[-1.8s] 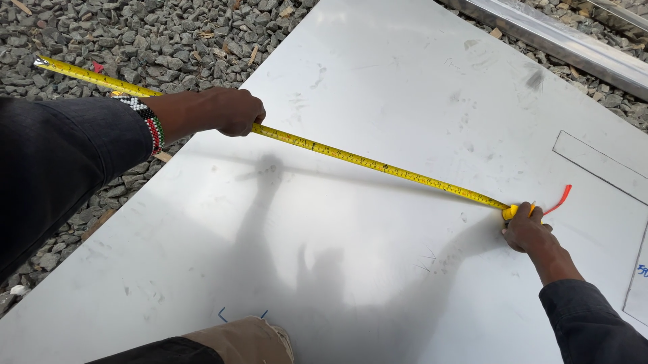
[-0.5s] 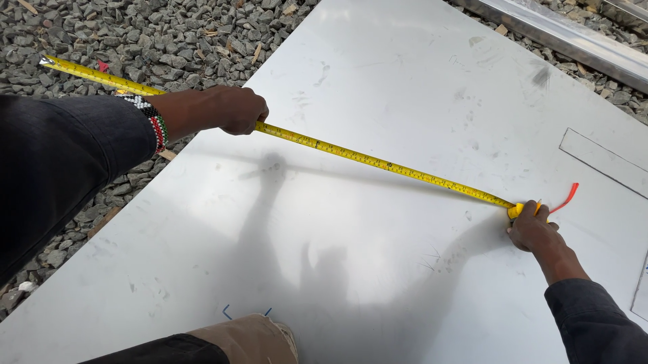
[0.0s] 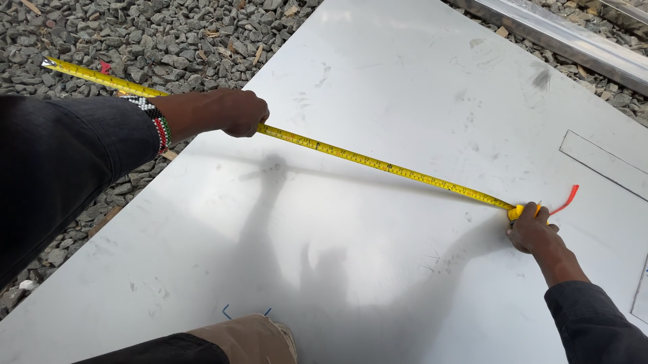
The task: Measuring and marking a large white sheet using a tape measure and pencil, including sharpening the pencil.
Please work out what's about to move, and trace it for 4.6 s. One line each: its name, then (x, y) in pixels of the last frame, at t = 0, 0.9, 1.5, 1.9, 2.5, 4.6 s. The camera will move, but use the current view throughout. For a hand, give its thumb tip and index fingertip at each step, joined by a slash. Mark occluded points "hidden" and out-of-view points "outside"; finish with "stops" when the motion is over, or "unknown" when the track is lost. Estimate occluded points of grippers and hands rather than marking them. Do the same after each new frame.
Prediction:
yellow tape measure: (359, 159) (359, 159) (359, 156) (360, 157) (361, 154) (390, 223)
left hand: (248, 124)/(255, 127) (248, 125)/(256, 128) (249, 120)/(257, 126) (256, 122)/(258, 125) (245, 114)/(258, 119) (254, 138)/(264, 130)

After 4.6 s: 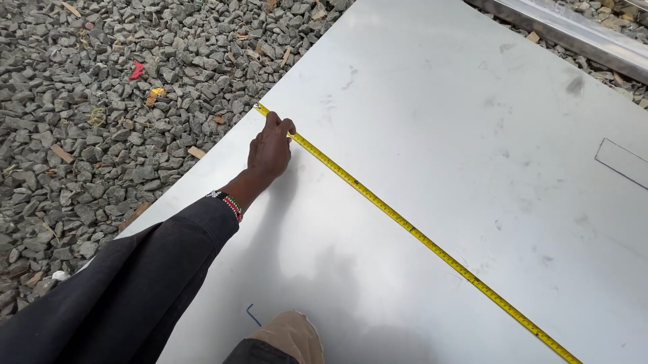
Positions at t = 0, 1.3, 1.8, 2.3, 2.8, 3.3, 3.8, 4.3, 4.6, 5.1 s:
yellow tape measure: (415, 233) (359, 182) (318, 152) (307, 146) (323, 157) (299, 141) (298, 139) (300, 141) (300, 140) (275, 123)
short yellow pencil: hidden hidden hidden (369, 167) (266, 121) (245, 104) (245, 105) (241, 103) (253, 103) (275, 103)
black marker with blue ends: hidden hidden hidden (228, 95) hidden hidden hidden hidden (208, 139) (208, 139)
left hand: (280, 143)/(290, 135) (235, 92)/(240, 80) (232, 93)/(241, 93) (240, 97)/(245, 99) stops

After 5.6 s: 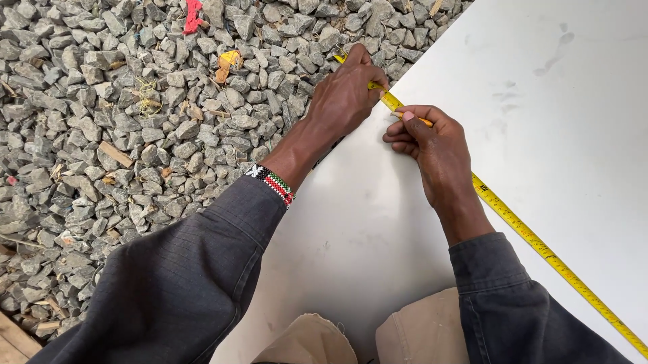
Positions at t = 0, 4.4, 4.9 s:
yellow tape measure: (492, 199) (460, 189) (460, 189)
short yellow pencil: (417, 119) outside outside
black marker with blue ends: (324, 157) outside outside
left hand: (377, 87)/(381, 93) outside outside

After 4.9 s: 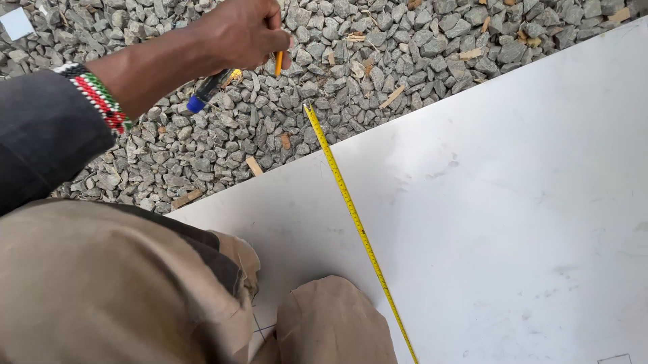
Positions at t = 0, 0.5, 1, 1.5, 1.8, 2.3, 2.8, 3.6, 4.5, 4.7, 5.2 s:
short yellow pencil: (279, 60) (200, 31) (179, 37) (160, 41) (164, 45) (176, 27) (183, 21) (188, 24) stops
black marker with blue ends: (211, 87) (150, 73) (161, 69) (143, 68) (149, 67) (173, 72) (157, 54) (170, 54) (167, 52) stops
small red pencil sharpener: hidden hidden (205, 26) (166, 12) (170, 21) (159, 10) (164, 2) (176, 10) (172, 11) stops
left hand: (289, 35)/(278, 41) (218, 11)/(209, 11) (173, 12)/(190, 21) (156, 18)/(158, 20) (165, 25)/(163, 34) (160, 11)/(173, 10) (162, 1)/outside (168, 4)/(186, 5) (165, 5)/(182, 5) outside/(180, 0) (161, 1)/(183, 2)

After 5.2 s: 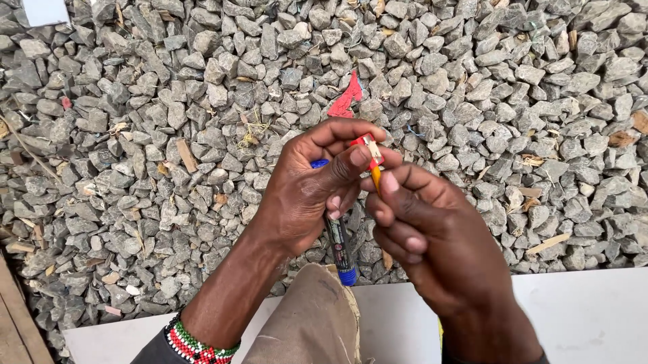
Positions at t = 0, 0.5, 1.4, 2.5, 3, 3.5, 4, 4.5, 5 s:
short yellow pencil: (377, 180) (376, 171) (371, 174) (374, 183) (375, 181) (371, 176) (378, 193) (395, 179) (415, 179)
black marker with blue ends: (335, 224) (336, 224) (331, 225) (332, 234) (336, 235) (335, 229) (336, 230) (332, 225) (359, 236)
small red pencil sharpener: (368, 152) (361, 149) (358, 152) (362, 163) (361, 160) (362, 154) (370, 160) (368, 147) (394, 156)
left hand: (365, 151)/(381, 137) (361, 151)/(369, 137) (357, 153)/(366, 141) (358, 165)/(363, 151) (358, 158)/(369, 146) (358, 155)/(370, 142) (365, 158)/(382, 146) (368, 147)/(373, 131) (396, 157)/(395, 144)
right hand: (380, 184)/(377, 190) (379, 180)/(380, 192) (377, 183)/(369, 189) (370, 199)/(368, 207) (374, 191)/(370, 192) (373, 184)/(363, 191) (385, 188)/(362, 207) (402, 188)/(380, 200) (406, 202)/(405, 197)

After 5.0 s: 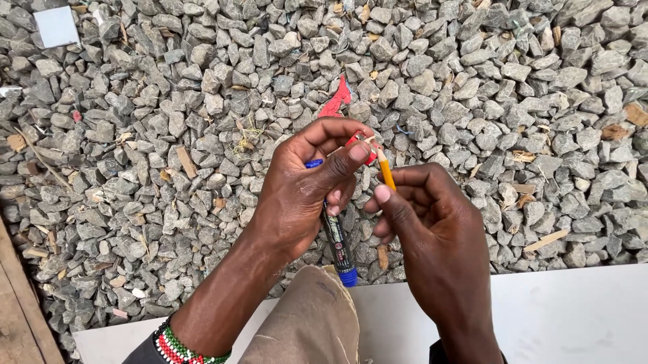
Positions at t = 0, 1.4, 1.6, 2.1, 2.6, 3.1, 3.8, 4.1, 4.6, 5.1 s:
short yellow pencil: (386, 170) (364, 193) (359, 188) (361, 199) (353, 203) (367, 190) (350, 171) (354, 177) (369, 162) (361, 159)
black marker with blue ends: (332, 224) (316, 234) (316, 234) (309, 233) (306, 234) (293, 216) (292, 224) (290, 223) (297, 220) (304, 210)
small red pencil sharpener: (362, 148) (347, 167) (347, 168) (344, 173) (345, 182) (321, 142) (324, 159) (326, 164) (327, 140) (346, 144)
left hand: (361, 147)/(365, 137) (349, 171)/(354, 158) (349, 172)/(356, 159) (344, 179)/(354, 162) (343, 182)/(356, 166) (314, 148)/(335, 125) (318, 151)/(347, 149) (323, 155)/(349, 155) (317, 139)/(327, 131) (346, 151)/(351, 132)
right hand: (377, 192)/(378, 188) (355, 200)/(364, 196) (356, 196)/(359, 207) (347, 210)/(352, 204) (357, 204)/(339, 224) (367, 202)/(346, 200) (343, 177)/(349, 174) (345, 180)/(355, 187) (365, 165)/(363, 168) (366, 166)/(364, 175)

